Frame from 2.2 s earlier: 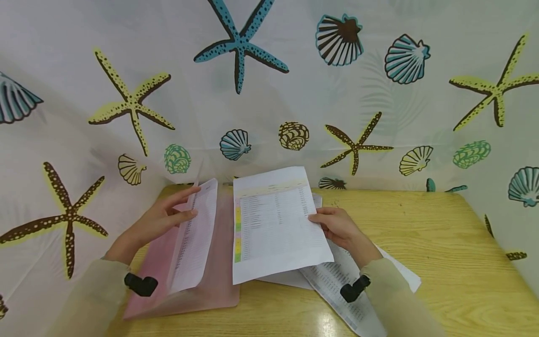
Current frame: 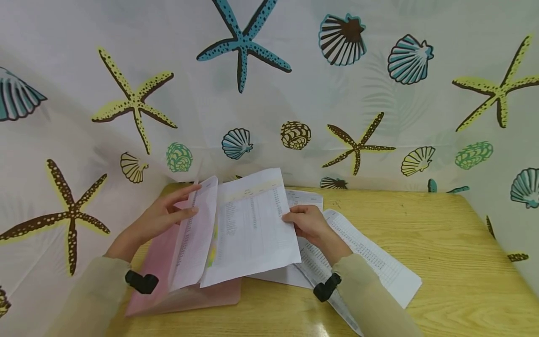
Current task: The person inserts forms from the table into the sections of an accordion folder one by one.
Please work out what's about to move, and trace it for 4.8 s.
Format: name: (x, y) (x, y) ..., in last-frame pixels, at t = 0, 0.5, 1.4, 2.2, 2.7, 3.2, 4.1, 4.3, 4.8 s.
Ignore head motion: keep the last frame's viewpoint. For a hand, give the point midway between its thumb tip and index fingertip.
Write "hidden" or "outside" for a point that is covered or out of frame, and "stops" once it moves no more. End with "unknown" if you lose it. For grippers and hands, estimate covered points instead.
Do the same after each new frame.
printed form with yellow and green highlights: (248, 227) (241, 224) (235, 228) (227, 231) (222, 231) (219, 233) (216, 232) stops
right hand: (267, 210) (259, 208) (252, 211) (249, 213) (239, 214) (232, 215) (220, 218) (218, 219) (213, 220)

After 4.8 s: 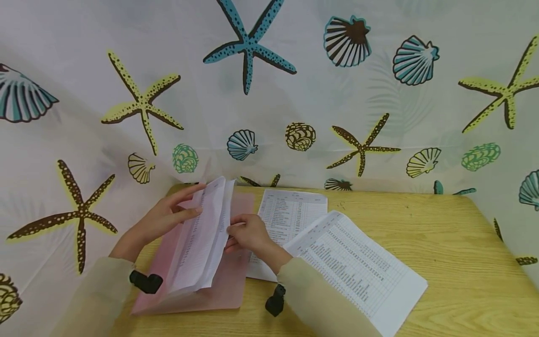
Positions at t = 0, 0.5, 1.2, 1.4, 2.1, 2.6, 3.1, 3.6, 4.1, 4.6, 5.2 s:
creased white form with gray table: (353, 267) (353, 267) (353, 267) (353, 267) (353, 267) (353, 267) (353, 267) (353, 267) (350, 267) (340, 266) (338, 267)
right hand: (218, 220) (216, 222) (236, 215) (248, 213) (299, 209) (326, 212) (341, 219) (354, 226) (350, 232) (349, 237) (341, 240)

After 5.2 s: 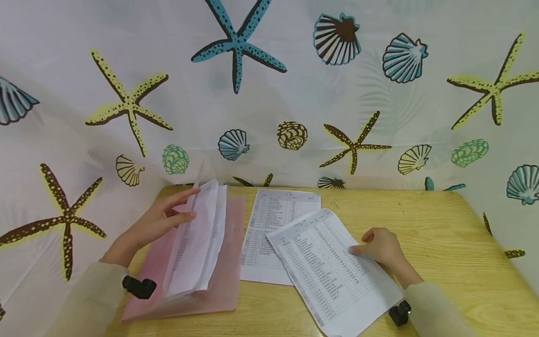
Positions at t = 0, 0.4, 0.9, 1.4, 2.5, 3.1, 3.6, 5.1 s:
creased white form with gray table: (330, 267) (329, 265) (335, 265) (330, 260) (289, 237) (272, 236) (262, 236) (238, 238)
right hand: (335, 238) (334, 242) (336, 233) (336, 233) (302, 218) (287, 217) (279, 215) (253, 218)

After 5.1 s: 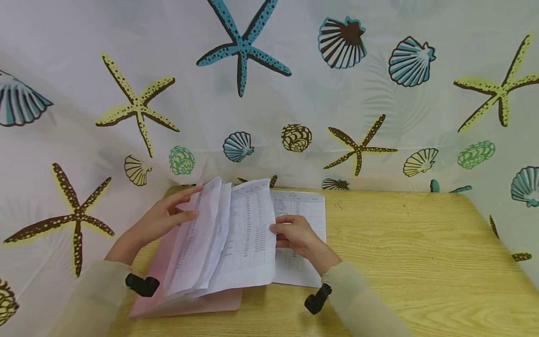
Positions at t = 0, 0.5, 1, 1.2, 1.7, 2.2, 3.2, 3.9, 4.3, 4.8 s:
creased white form with gray table: (240, 239) (235, 240) (232, 242) (231, 241) (229, 243) (228, 243) (224, 244) stops
right hand: (257, 219) (250, 221) (249, 220) (248, 221) (240, 223) (234, 224) (224, 226) (218, 227) (223, 224) (250, 213)

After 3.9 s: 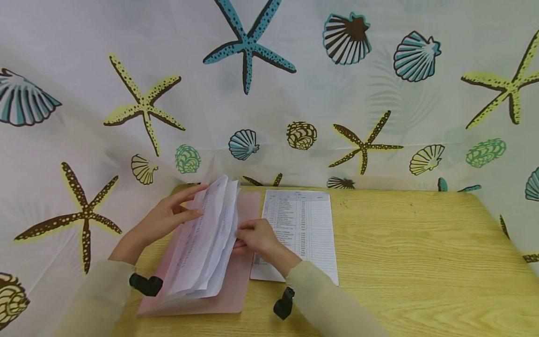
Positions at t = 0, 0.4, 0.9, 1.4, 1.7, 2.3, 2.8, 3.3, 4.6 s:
right hand: (224, 225) (229, 223) (255, 211) (283, 206) (297, 206) (311, 205) (313, 209) (311, 210) (306, 214)

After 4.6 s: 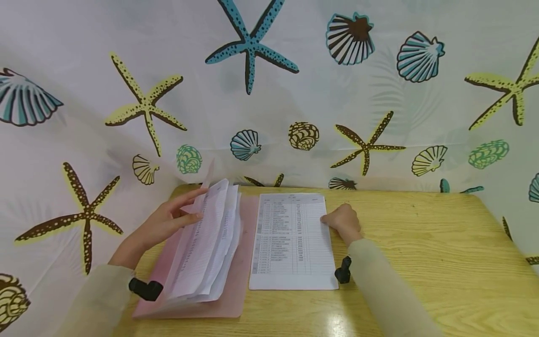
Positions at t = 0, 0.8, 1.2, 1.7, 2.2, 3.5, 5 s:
white form with printed list and ruled columns: (293, 239) (301, 237) (303, 238) (305, 234) (301, 234) (293, 242) (290, 240)
right hand: (308, 215) (311, 210) (312, 213) (314, 209) (309, 204) (299, 208) (298, 206)

